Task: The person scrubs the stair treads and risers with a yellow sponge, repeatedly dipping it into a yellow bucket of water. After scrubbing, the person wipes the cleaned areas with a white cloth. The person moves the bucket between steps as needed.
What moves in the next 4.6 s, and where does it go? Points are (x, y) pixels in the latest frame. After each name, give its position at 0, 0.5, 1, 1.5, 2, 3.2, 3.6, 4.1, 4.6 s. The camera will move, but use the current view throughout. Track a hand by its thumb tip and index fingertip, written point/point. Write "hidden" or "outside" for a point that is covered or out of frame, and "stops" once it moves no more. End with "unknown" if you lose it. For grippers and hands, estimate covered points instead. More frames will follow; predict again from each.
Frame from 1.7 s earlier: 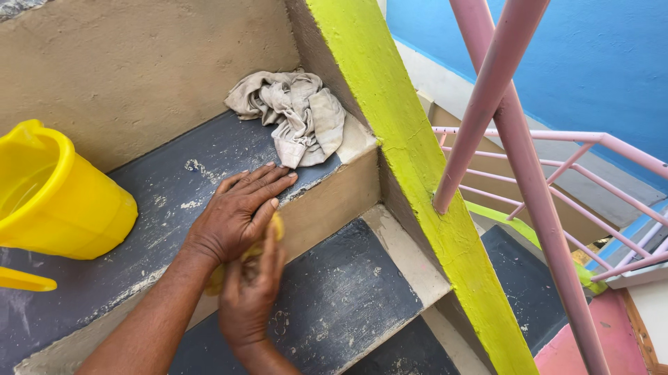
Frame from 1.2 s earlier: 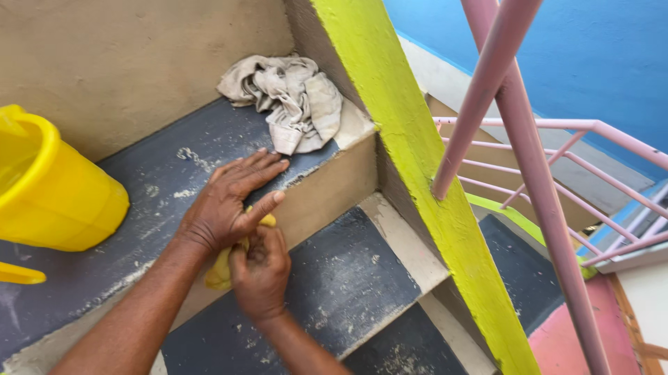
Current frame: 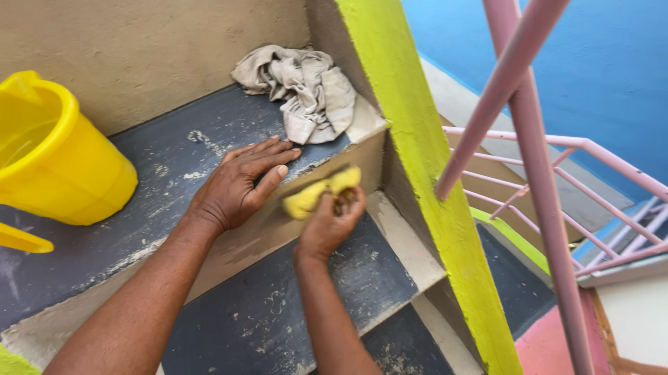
yellow sponge: (322, 193) (298, 206) (264, 222) (274, 184) (250, 226) (203, 222) (234, 218) (217, 224) (198, 231)
left hand: (283, 169)/(295, 150) (279, 172)/(289, 155) (273, 163)/(272, 150) (267, 166)/(264, 149) (203, 235)/(188, 206) (201, 224)/(172, 250) (228, 220)/(200, 241) (222, 223)/(192, 247) (185, 237)/(161, 267)
right hand: (316, 196)/(333, 186) (303, 208)/(315, 194) (267, 222)/(275, 205) (295, 195)/(291, 182) (248, 216)/(235, 204) (220, 182)/(200, 172) (222, 180)/(201, 168) (222, 179)/(203, 166) (219, 169)/(204, 156)

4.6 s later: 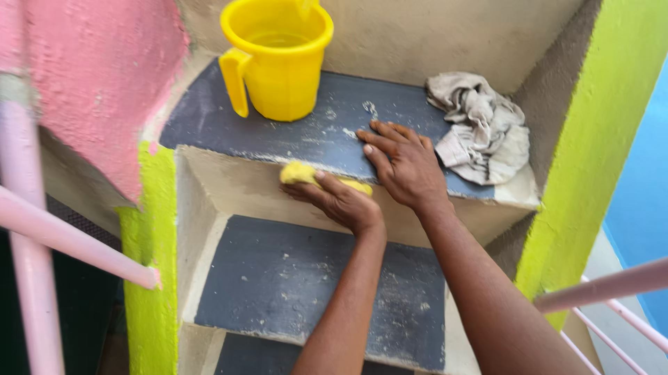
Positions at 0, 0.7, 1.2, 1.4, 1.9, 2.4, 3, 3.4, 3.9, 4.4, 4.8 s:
yellow sponge: (316, 177) (217, 179) (214, 155) (218, 175) (232, 178) (228, 185) (228, 196) (245, 199) (246, 205) (250, 207) (256, 197)
left hand: (308, 175)/(276, 181) (216, 177)/(213, 183) (214, 161)/(188, 165) (220, 175)/(196, 176) (235, 185)/(214, 183) (234, 192)/(213, 184) (219, 199)/(214, 191) (247, 203)/(230, 200) (234, 203)/(230, 195) (241, 202)/(231, 199) (243, 198)/(231, 194)
right hand: (369, 147)/(363, 132) (368, 152)/(366, 132) (365, 151)/(364, 132) (365, 152)/(365, 131) (367, 152)/(367, 131) (366, 151)/(368, 131) (365, 149)/(366, 130) (361, 142)/(362, 126) (300, 175)/(301, 137) (289, 166)/(285, 134) (289, 167)/(286, 133)

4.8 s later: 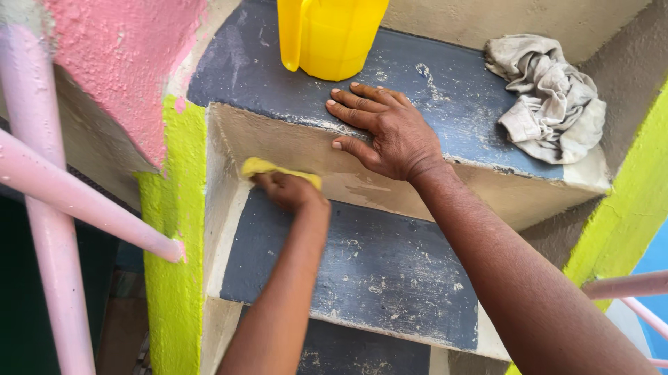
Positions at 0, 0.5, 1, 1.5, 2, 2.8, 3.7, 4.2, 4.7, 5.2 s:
yellow sponge: (280, 172) (328, 180) (387, 198) (287, 186) (318, 192) (337, 177) (375, 232) (370, 211) (422, 217) (378, 206)
left hand: (267, 173)/(252, 167) (317, 181)/(300, 173) (371, 193)/(359, 189) (307, 191)/(294, 188) (317, 185)/(317, 180) (346, 180)/(330, 174) (372, 217)/(384, 210) (397, 177)/(440, 178) stops
right hand: (331, 143)/(329, 102) (334, 144)/(328, 102) (338, 145)/(334, 103) (339, 142)/(337, 103) (339, 146)/(337, 106) (340, 147)/(337, 106) (371, 223)/(394, 200) (371, 212)/(394, 215) (427, 215)/(441, 215) (395, 214)/(396, 208)

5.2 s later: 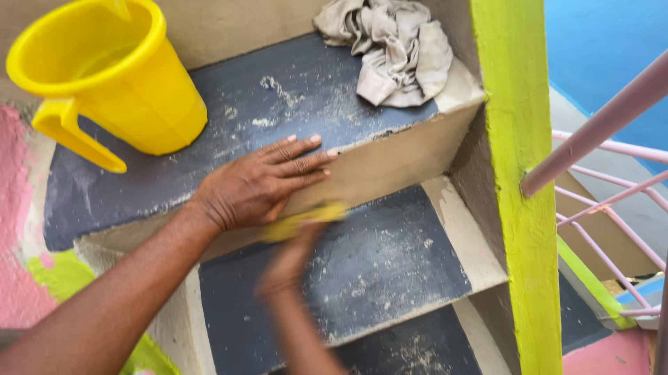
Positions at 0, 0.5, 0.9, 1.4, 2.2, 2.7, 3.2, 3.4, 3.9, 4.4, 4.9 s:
yellow sponge: (304, 220) (302, 214) (418, 166) (389, 151) (430, 192) (436, 196) (371, 241) (285, 190) (212, 145) (179, 96) (159, 223)
yellow bucket with handle: (113, 78) (113, 78) (113, 78) (113, 78) (113, 78) (113, 78) (113, 78) (113, 78) (113, 78) (134, 120) (191, 268)
left hand: (289, 191)/(327, 170) (288, 193)/(329, 165) (287, 185)/(326, 163) (285, 191)/(328, 156) (296, 189)/(330, 156) (369, 271)/(358, 243) (339, 236)/(332, 213) (169, 179)/(109, 143) (152, 129)/(69, 71) (167, 160)/(107, 133) (211, 318)/(158, 292)
right hand: (317, 221)/(326, 208) (320, 210)/(340, 201) (424, 166)/(432, 152) (362, 167)/(402, 150) (416, 212)/(433, 187) (420, 220)/(438, 193) (381, 240)/(365, 229) (317, 178)/(290, 139) (233, 114)/(210, 78) (208, 73)/(173, 5) (188, 192)/(130, 182)

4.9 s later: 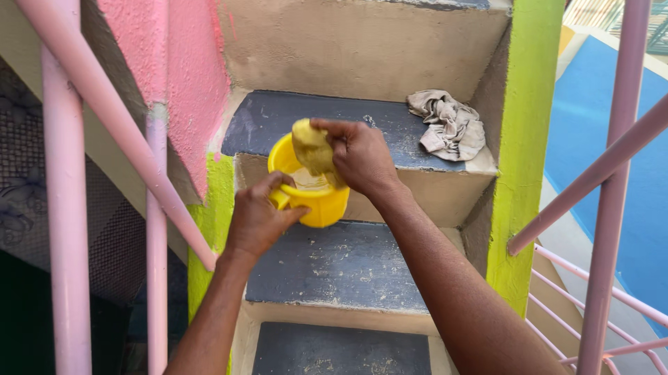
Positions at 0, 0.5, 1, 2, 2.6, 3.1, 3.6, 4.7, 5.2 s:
yellow sponge: (315, 150) (296, 217) (290, 227) (293, 209) (286, 218) (460, 285) (456, 263) (428, 243) (404, 268)
yellow bucket with handle: (308, 182) (301, 229) (298, 237) stops
left hand: (305, 211)/(289, 185) (292, 258)/(284, 238) (274, 254)/(274, 222) (288, 221)/(282, 211) (284, 228)/(279, 208) (401, 296)/(400, 273) (398, 287)/(394, 264) (384, 272)/(379, 255) (388, 272)/(381, 256)
right hand: (337, 141)/(315, 128) (299, 227)/(300, 209) (298, 234)/(289, 223) (285, 213)/(287, 204) (288, 217)/(290, 202) (439, 290)/(456, 270) (426, 274)/(447, 256) (406, 260)/(414, 240) (404, 289)/(407, 269)

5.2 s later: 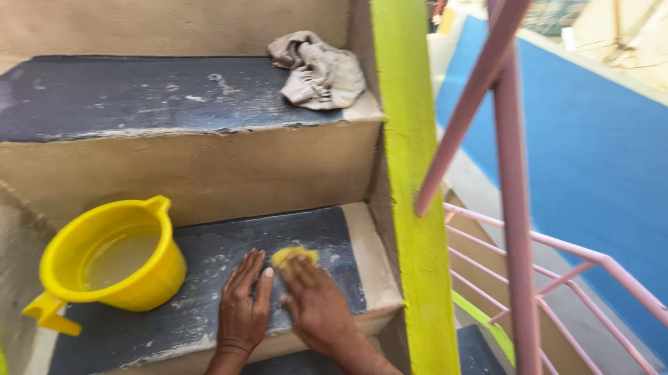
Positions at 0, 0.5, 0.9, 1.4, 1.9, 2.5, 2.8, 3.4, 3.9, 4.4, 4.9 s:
yellow sponge: (294, 259) (300, 258) (313, 248) (328, 233) (377, 220) (388, 209) (386, 203) (352, 246) (328, 223) (355, 211) (356, 266)
left hand: (269, 270)/(262, 252) (312, 279)/(310, 252) (332, 264)/(309, 235) (322, 228)/(320, 209) (378, 224)/(366, 202) (388, 214)/(381, 190) (388, 211)/(380, 185) (345, 259)/(322, 227) (309, 277)/(304, 249) (300, 268)/(291, 244) (319, 287)/(306, 256)
right hand: (296, 287)/(298, 260) (318, 275)/(312, 246) (415, 228)/(438, 203) (414, 231)/(433, 204) (411, 232)/(433, 205) (416, 233)/(433, 206) (417, 233)/(435, 206) (396, 235)/(437, 204) (328, 239)/(325, 223) (341, 225)/(349, 204) (345, 285)/(346, 261)

